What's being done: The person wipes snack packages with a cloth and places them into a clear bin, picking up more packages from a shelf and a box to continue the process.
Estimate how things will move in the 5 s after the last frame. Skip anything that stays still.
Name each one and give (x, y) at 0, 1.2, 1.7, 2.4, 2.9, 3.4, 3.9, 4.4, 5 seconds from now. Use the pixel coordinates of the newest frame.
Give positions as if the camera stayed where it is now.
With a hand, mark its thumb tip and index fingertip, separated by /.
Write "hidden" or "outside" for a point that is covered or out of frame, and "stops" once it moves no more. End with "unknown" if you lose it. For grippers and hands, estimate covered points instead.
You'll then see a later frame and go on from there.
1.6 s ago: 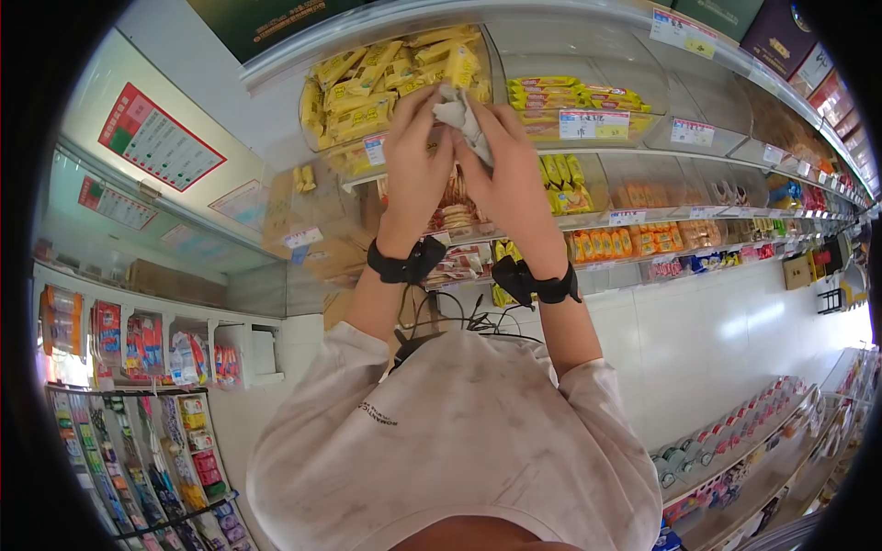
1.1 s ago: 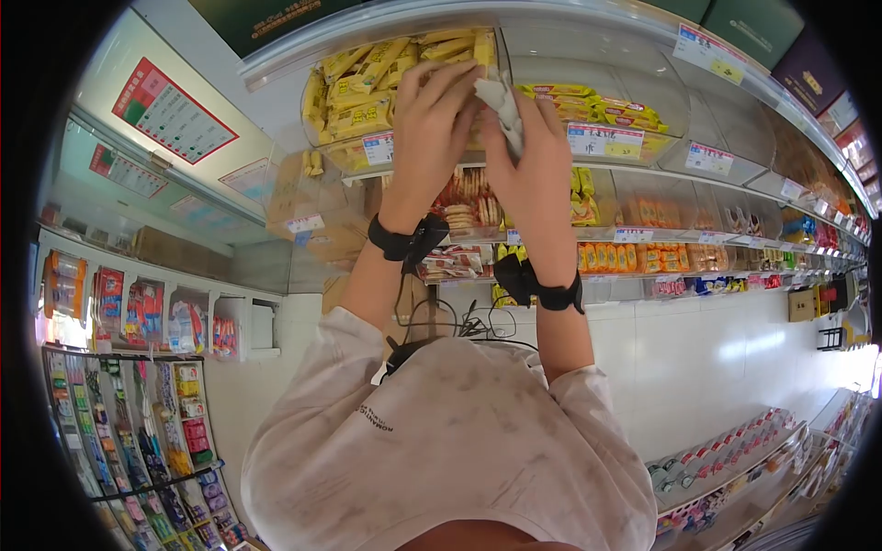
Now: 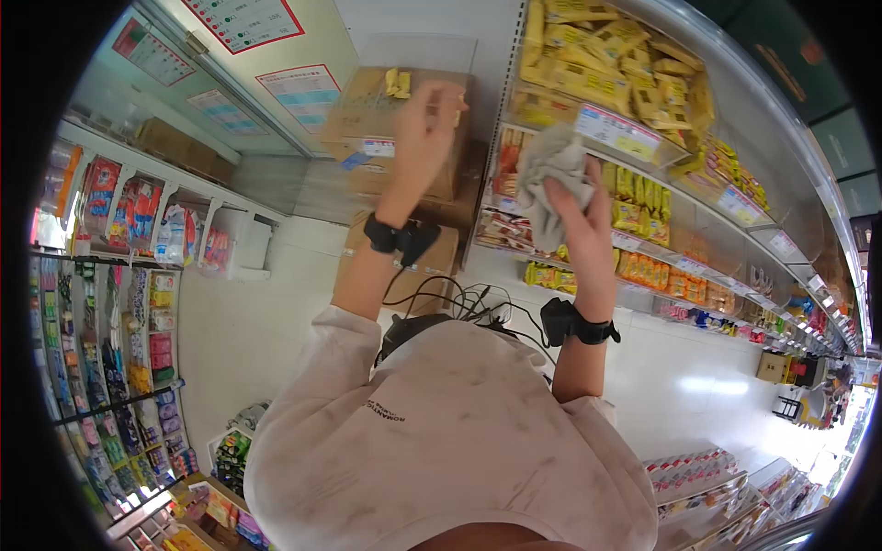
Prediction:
gray cloth: (551, 179) (519, 221) (508, 205) (461, 182) (494, 183) (492, 185) (495, 197) (542, 196) (499, 214)
yellow snack package: hidden (458, 103) (430, 86) (426, 165) (450, 160) (454, 162) (447, 165) (444, 173) (453, 180)
left hand: (454, 93)/(459, 94) (456, 116)/(462, 97) (422, 105)/(419, 86) (419, 170)/(428, 161) (440, 166)/(433, 149) (441, 164)/(452, 143) (439, 174)/(442, 148) (416, 161)/(422, 141) (438, 171)/(441, 151)
right hand: (556, 177)/(566, 156) (518, 214)/(531, 199) (519, 202)/(514, 197) (441, 201)/(448, 185) (483, 190)/(485, 179) (479, 194)/(483, 176) (479, 197)/(487, 196) (538, 186)/(535, 181) (483, 217)/(491, 204)

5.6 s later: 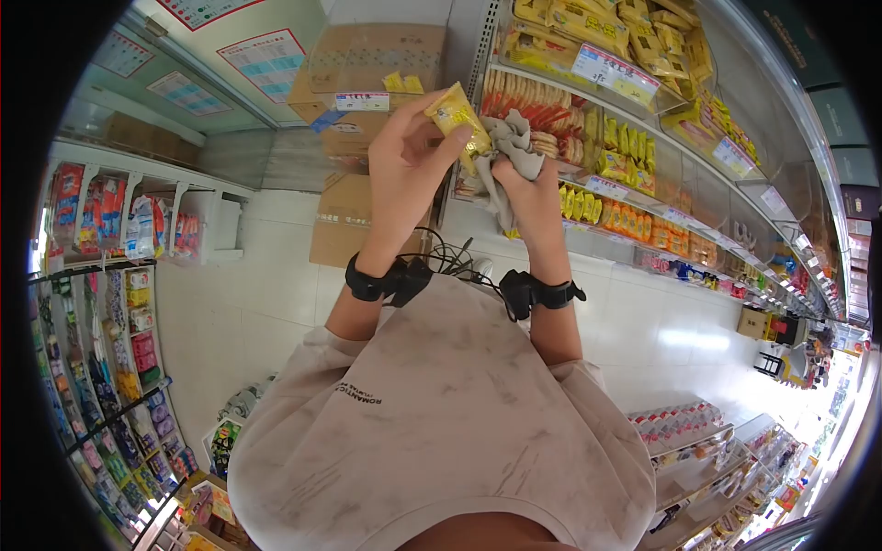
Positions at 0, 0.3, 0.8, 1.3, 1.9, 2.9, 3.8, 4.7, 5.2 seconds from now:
gray cloth: (507, 154) (503, 167) (522, 157) (517, 157) (548, 143) (575, 149) (557, 167) (647, 174) (667, 171)
yellow snack package: (459, 124) (459, 127) (453, 120) (470, 120) (462, 116) (518, 152) (532, 156) (634, 157) (673, 146)
left hand: (467, 132)/(449, 93) (463, 134)/(450, 95) (444, 118)/(436, 89) (475, 132)/(459, 104) (468, 127)/(450, 80) (510, 162)/(510, 137) (527, 153)/(527, 133) (624, 173)/(626, 147) (638, 173)/(643, 148)
right hand: (495, 156)/(493, 150) (490, 175)/(501, 157) (524, 150)/(522, 131) (499, 163)/(502, 149) (556, 135)/(545, 125) (556, 137)/(556, 129) (542, 172)/(554, 147) (659, 173)/(658, 151) (659, 170)/(662, 153)

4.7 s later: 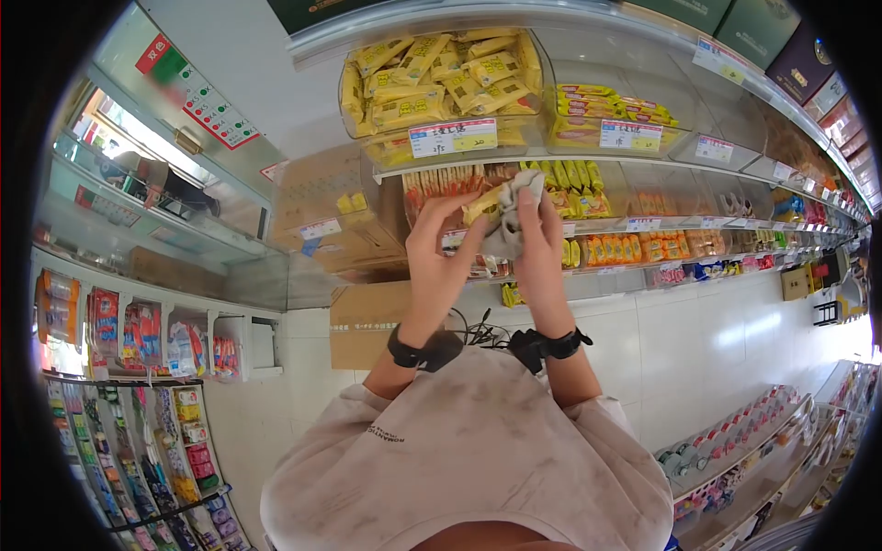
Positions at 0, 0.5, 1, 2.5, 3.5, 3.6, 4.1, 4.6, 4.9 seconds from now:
gray cloth: (513, 209) (531, 195) (521, 203) (486, 70) (536, 132) (536, 132) (534, 216) (474, 235) (473, 239)
yellow snack package: (487, 202) (524, 169) (499, 172) (449, 55) (450, 44) (450, 46) hidden hidden hidden
left hand: (479, 222)/(469, 199) (497, 215)/(491, 189) (485, 185)/(489, 183) (449, 70)/(445, 47) (458, 55)/(450, 34) (455, 59)/(448, 37) (314, 178)/(313, 172) (351, 193)/(348, 185) (349, 197)/(347, 191)
right hand: (519, 203)/(521, 180) (515, 200)/(522, 181) (505, 213)/(518, 177) (471, 76)/(495, 48) (511, 128)/(536, 109) (512, 131)/(537, 112) (556, 190)/(534, 175) (508, 200)/(471, 195) (503, 208)/(472, 203)

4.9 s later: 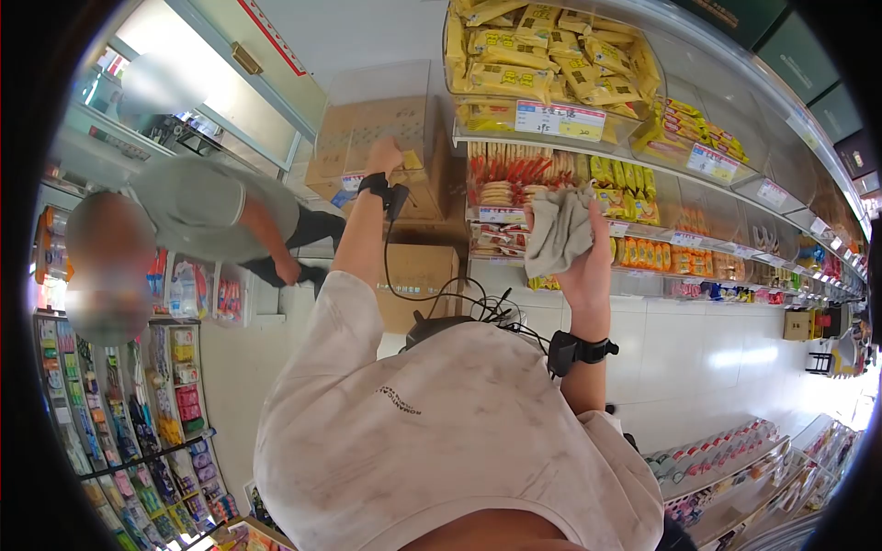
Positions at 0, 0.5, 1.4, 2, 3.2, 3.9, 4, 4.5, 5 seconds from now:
gray cloth: (558, 229) (492, 207) (487, 193) (476, 198) (469, 198) (535, 192) (539, 202) (565, 206) (561, 204)
yellow snack package: (394, 160) (403, 162) (445, 155) (430, 155) (448, 158) (506, 196) (501, 203) (514, 212) (520, 211)
left hand: (398, 152)/(395, 146) (401, 162)/(386, 129) (432, 151)/(420, 121) (407, 149)/(402, 126) (447, 180)/(428, 151) (494, 234)/(495, 193) (487, 236)/(488, 192) (482, 234)/(488, 201) (500, 239)/(488, 217)
right hand: (596, 205)/(562, 191) (514, 185)/(488, 190) (478, 176)/(476, 164) (457, 196)/(470, 168) (454, 206)/(464, 169) (544, 189)/(537, 166) (543, 183)/(539, 159) (561, 200)/(570, 179) (549, 188)/(557, 172)

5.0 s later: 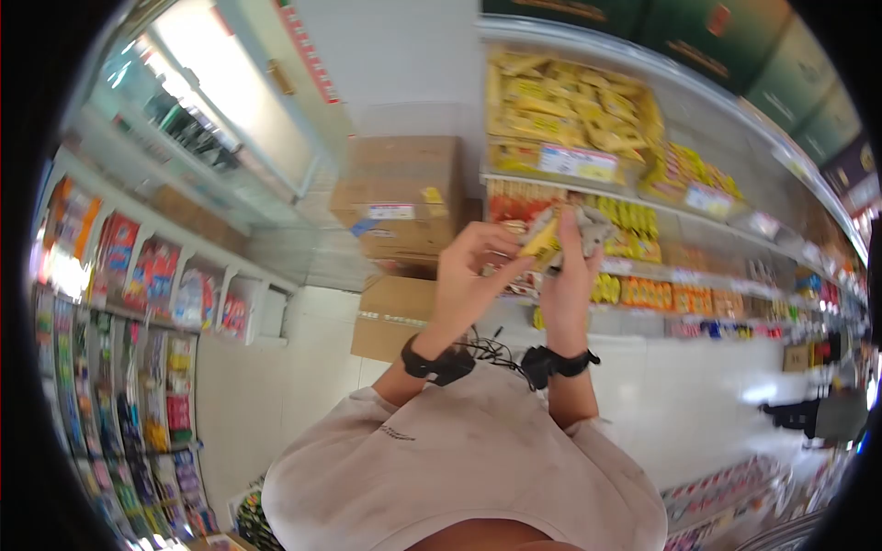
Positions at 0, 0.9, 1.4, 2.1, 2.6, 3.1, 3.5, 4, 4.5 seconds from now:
gray cloth: (579, 234) (548, 260) (613, 218) (643, 207) (633, 215) (614, 224) (614, 243) (584, 259) (588, 265)
yellow snack package: (543, 240) (526, 234) (567, 193) (534, 71) (517, 75) hidden hidden hidden hidden
yellow snack package: (433, 198) (433, 198) (433, 198) (433, 198) (433, 198) (433, 198) (433, 198) (431, 191) (413, 172)
left hand: (527, 262)/(517, 243) (509, 226)/(514, 216) (544, 197)/(535, 161) (527, 85)/(532, 64) (529, 78)/(523, 59) (521, 76)/(519, 67) (425, 108)/(426, 101) (436, 186)/(428, 180) (413, 168)/(401, 158)
right hand: (570, 219)/(575, 207) (521, 267)/(541, 237) (585, 211)/(605, 197) (629, 197)/(636, 184) (623, 205)/(630, 194) (605, 211)/(612, 198) (614, 228)/(616, 224) (579, 246)/(583, 238) (586, 260)/(585, 249)

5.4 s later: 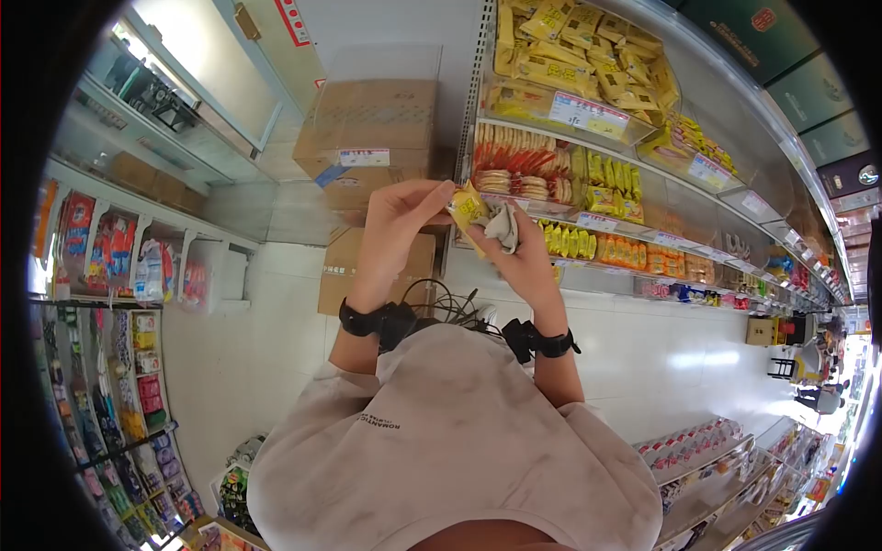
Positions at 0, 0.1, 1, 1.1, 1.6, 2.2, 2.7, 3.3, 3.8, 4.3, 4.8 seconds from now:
gray cloth: (500, 225) (498, 230) (534, 238) (529, 241) (582, 219) (589, 234) (520, 208) (406, 213) (483, 220) (579, 249) (770, 221)
yellow snack package: (470, 214) (464, 214) (485, 192) (486, 200) (492, 189) (560, 238) (503, 205) (396, 183) (434, 202) (489, 193) (452, 196)
left hand: (442, 187)/(454, 185) (437, 188)/(449, 186) (448, 174)/(457, 173) (451, 180)/(454, 176) (479, 183)/(469, 161) (550, 248)/(560, 226) (492, 238)/(492, 192) (383, 196)/(408, 195) (425, 200)/(436, 191) (477, 174)/(488, 163) (468, 184)/(461, 162)
right hand: (470, 236)/(484, 207) (474, 243)/(486, 206) (517, 227)/(517, 217) (509, 237)/(514, 223) (595, 223)/(579, 210) (588, 226)/(583, 215) (509, 208)/(505, 186) (416, 236)/(405, 183) (453, 228)/(459, 200) (568, 253)/(575, 219) (781, 231)/(784, 226)

